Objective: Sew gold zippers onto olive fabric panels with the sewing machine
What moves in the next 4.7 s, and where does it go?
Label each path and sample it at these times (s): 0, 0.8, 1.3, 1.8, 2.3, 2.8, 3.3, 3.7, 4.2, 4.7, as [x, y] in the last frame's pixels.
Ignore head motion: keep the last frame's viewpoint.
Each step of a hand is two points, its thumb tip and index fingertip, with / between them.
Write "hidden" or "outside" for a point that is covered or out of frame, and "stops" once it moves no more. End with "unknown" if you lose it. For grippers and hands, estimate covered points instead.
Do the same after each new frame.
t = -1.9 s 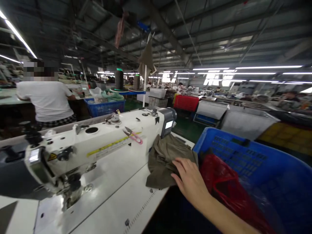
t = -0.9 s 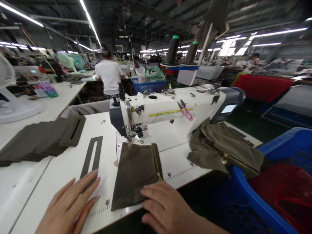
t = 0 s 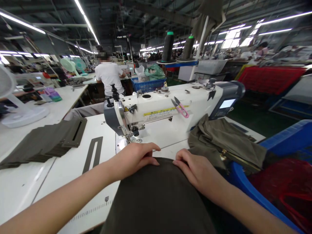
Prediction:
olive fabric panel with gold zipper: [158, 195] [151, 168] [155, 165] [157, 163] [152, 164] [151, 164] [152, 164] stops
slotted olive zipper trim strip: [93, 158] [93, 158] [93, 158] [93, 158] [93, 158] [93, 158] [93, 158] [93, 158] [107, 190] [117, 180]
left hand: [156, 161]/[159, 156] [138, 180]/[138, 174] [145, 188]/[135, 167] [146, 187]/[135, 152] [146, 190]/[135, 152] [146, 190]/[134, 152] [146, 191]/[136, 152] [123, 222]/[129, 196] [98, 227]/[104, 189] [110, 174]/[116, 164]
right hand: [176, 159]/[178, 164] [157, 154]/[162, 156] [166, 148]/[168, 148] [156, 136]/[156, 133] [148, 165]/[146, 149] [153, 181]/[152, 151] [146, 165]/[141, 158] [141, 163]/[135, 151] stops

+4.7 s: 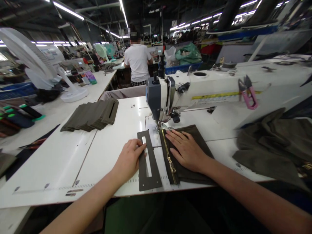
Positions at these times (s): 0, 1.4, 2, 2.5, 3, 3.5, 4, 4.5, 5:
olive fabric panel with gold zipper: [186, 156] [190, 156] [190, 159] [186, 157] [187, 149] [184, 146] [186, 147] [186, 143] [186, 138]
slotted olive zipper trim strip: [147, 159] [161, 165] [161, 165] [165, 162] [168, 158] [168, 157] [169, 157] [167, 151] [165, 145]
left hand: [142, 152]/[148, 145] [160, 146]/[161, 143] [157, 147]/[163, 140] [158, 144]/[163, 141] [161, 138]/[164, 135] [161, 136]/[164, 134] [162, 135]/[164, 133] [162, 133]/[164, 133] [158, 142]/[165, 137]
right hand: [172, 148]/[166, 136] [165, 148]/[161, 135] [171, 151]/[164, 136] [173, 150]/[163, 136] [173, 144]/[164, 133] [172, 141]/[163, 131] [172, 141]/[164, 131] [170, 137]/[162, 128] [172, 167]/[172, 164]

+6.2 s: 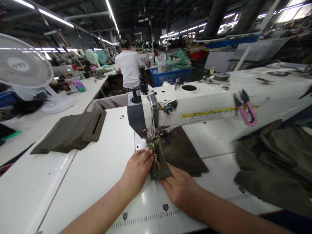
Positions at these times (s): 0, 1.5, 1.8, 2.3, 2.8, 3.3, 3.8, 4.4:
olive fabric panel with gold zipper: [180, 153] [175, 147] [178, 145] [178, 145] [178, 147] [177, 147] [177, 144] [175, 140]
slotted olive zipper trim strip: [157, 156] [154, 146] [156, 143] [155, 143] [155, 146] [155, 149] [156, 147] [156, 145]
left hand: [153, 161]/[156, 156] [157, 167]/[157, 170] [156, 167]/[157, 169] [157, 167]/[158, 169] [157, 168]/[158, 170] [150, 172]/[155, 165] [151, 165]/[153, 165] [148, 160]/[153, 157]
right hand: [162, 180]/[157, 175] [157, 145]/[158, 148] [161, 143]/[161, 142] [159, 142]/[160, 143] unknown

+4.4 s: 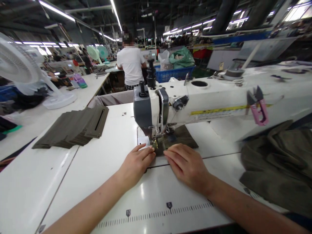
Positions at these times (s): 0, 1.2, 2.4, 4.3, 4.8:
olive fabric panel with gold zipper: [179, 138] [177, 134] [191, 161] [185, 159] [183, 164]
slotted olive zipper trim strip: [160, 143] [156, 139] [177, 143] [181, 142] [178, 145]
left hand: [152, 158]/[157, 155] [152, 147]/[155, 147] [172, 179]/[178, 174] [196, 192]/[208, 172] [153, 153]/[154, 150]
right hand: [166, 157]/[161, 153] [162, 145]/[157, 146] unknown

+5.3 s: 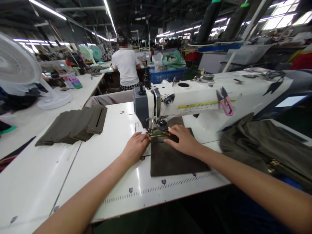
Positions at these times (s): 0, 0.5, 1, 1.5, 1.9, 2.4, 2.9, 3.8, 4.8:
olive fabric panel with gold zipper: [175, 150] [172, 150] [172, 152] [174, 153] [172, 150] [171, 150] [172, 150] [170, 148] [167, 160]
slotted olive zipper trim strip: [170, 135] [173, 134] [173, 132] [175, 131] [173, 129] [172, 130] [172, 130] [173, 129] [164, 157]
left hand: [149, 142]/[152, 140] [147, 139]/[150, 139] [150, 141]/[152, 139] [152, 139]/[151, 141] [151, 137]/[150, 140] [149, 137]/[151, 139] [147, 137]/[149, 140] [149, 137]/[151, 139] [151, 156]/[157, 148]
right hand: [166, 139]/[165, 131] [153, 146]/[154, 141] [156, 143]/[153, 137] [157, 143]/[154, 136] [156, 140]/[153, 135] [156, 139]/[152, 135] [157, 137]/[152, 138] [157, 138]/[152, 135] [174, 182]/[168, 161]

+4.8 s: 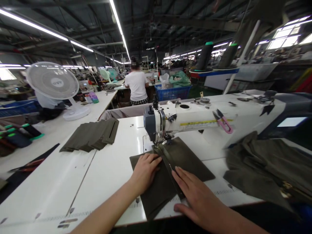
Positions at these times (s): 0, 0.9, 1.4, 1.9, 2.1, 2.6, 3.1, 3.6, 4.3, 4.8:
olive fabric panel with gold zipper: [173, 172] [177, 168] [180, 167] [183, 168] [183, 172] [185, 172] [182, 169] [180, 166] [181, 164] [181, 162]
slotted olive zipper trim strip: [170, 169] [188, 160] [163, 170] [166, 175] [165, 175] [167, 173] [166, 174] [167, 170] [165, 170] [164, 166]
left hand: [158, 167]/[163, 160] [161, 149]/[160, 150] [156, 171]/[160, 174] [157, 161]/[160, 160] [157, 161]/[159, 159] [155, 157]/[157, 156] [157, 158]/[163, 155] [157, 156]/[160, 154] [158, 162]/[162, 159] [158, 165]/[162, 163]
right hand: [179, 196]/[174, 173] [144, 189]/[145, 171] unknown

